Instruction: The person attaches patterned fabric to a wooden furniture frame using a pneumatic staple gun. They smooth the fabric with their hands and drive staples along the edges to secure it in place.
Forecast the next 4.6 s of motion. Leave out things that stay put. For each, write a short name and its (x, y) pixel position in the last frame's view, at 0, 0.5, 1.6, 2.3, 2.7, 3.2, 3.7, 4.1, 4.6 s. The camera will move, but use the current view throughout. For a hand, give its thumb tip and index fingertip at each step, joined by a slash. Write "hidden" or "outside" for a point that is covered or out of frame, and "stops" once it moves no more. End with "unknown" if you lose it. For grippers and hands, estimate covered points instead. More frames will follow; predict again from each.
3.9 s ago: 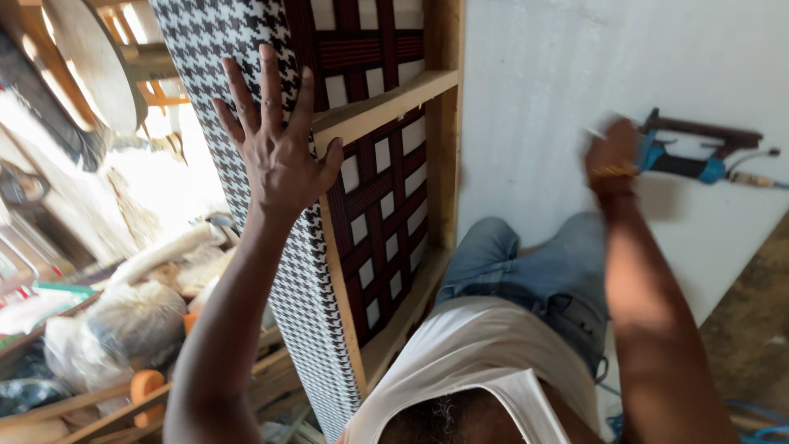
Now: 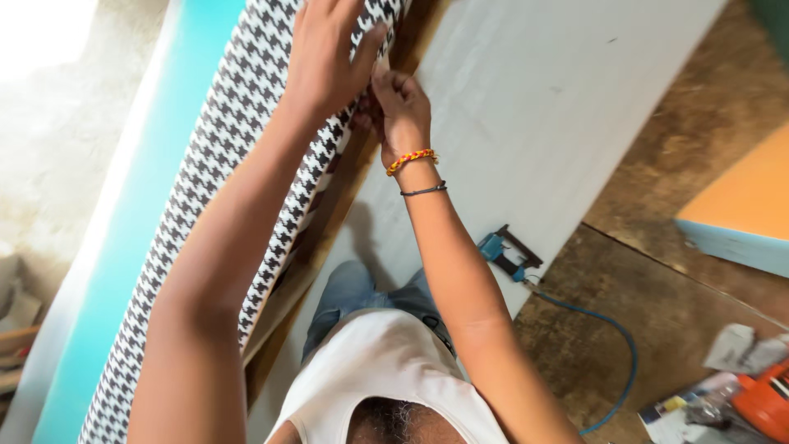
wooden furniture frame with houndstooth fabric: (253, 185) (275, 161) (300, 162) (278, 160) (313, 157) (317, 170) (316, 170) (307, 189) (284, 157)
left hand: (376, 35)/(368, 6) (349, 165)/(351, 150) (378, 159)/(375, 153) (356, 153)/(356, 149) (360, 139)/(360, 143) (300, 12)/outside outside (354, 36)/outside outside
right hand: (380, 67)/(373, 77) (398, 66)/(398, 77) (397, 105)/(392, 111) (389, 61)/(376, 68) (419, 52)/(415, 74) (442, 63)/(425, 81) (437, 63)/(419, 63) (425, 70)/(401, 83) (403, 64)/(398, 63)

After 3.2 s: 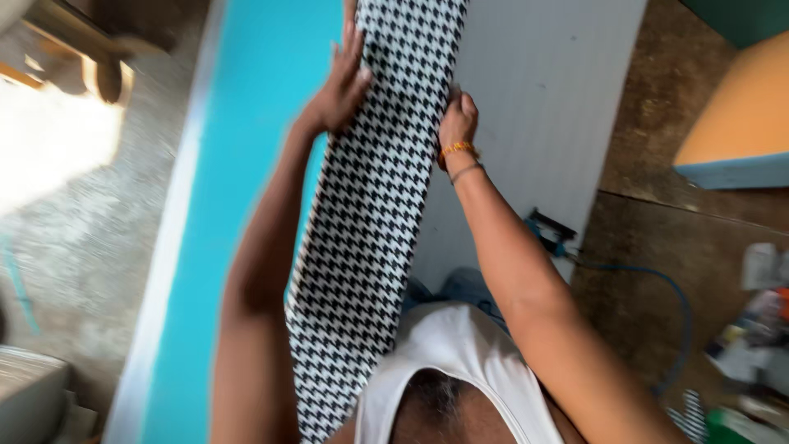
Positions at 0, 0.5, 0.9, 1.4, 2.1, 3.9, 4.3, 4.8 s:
blue pneumatic staple gun: (550, 234) (550, 234) (550, 234) (550, 234) (550, 234) (464, 108) (455, 114) (464, 127)
wooden furniture frame with houndstooth fabric: (376, 191) (376, 191) (376, 208) (351, 185) (392, 134) (381, 199) (375, 202) hidden
left hand: (359, 58)/(348, 21) (361, 41)/outside (405, 66)/(391, 26) (372, 3)/outside (406, 113)/(412, 88) (398, 99)/(403, 68) (403, 107)/(405, 74) unknown
right hand: (461, 78)/(448, 97) (460, 77)/(443, 82) (452, 85)/(430, 102) (437, 83)/(425, 86) (404, 122)/(392, 140) (452, 120)/(447, 115) (445, 133)/(439, 119) (453, 155)/(455, 135)

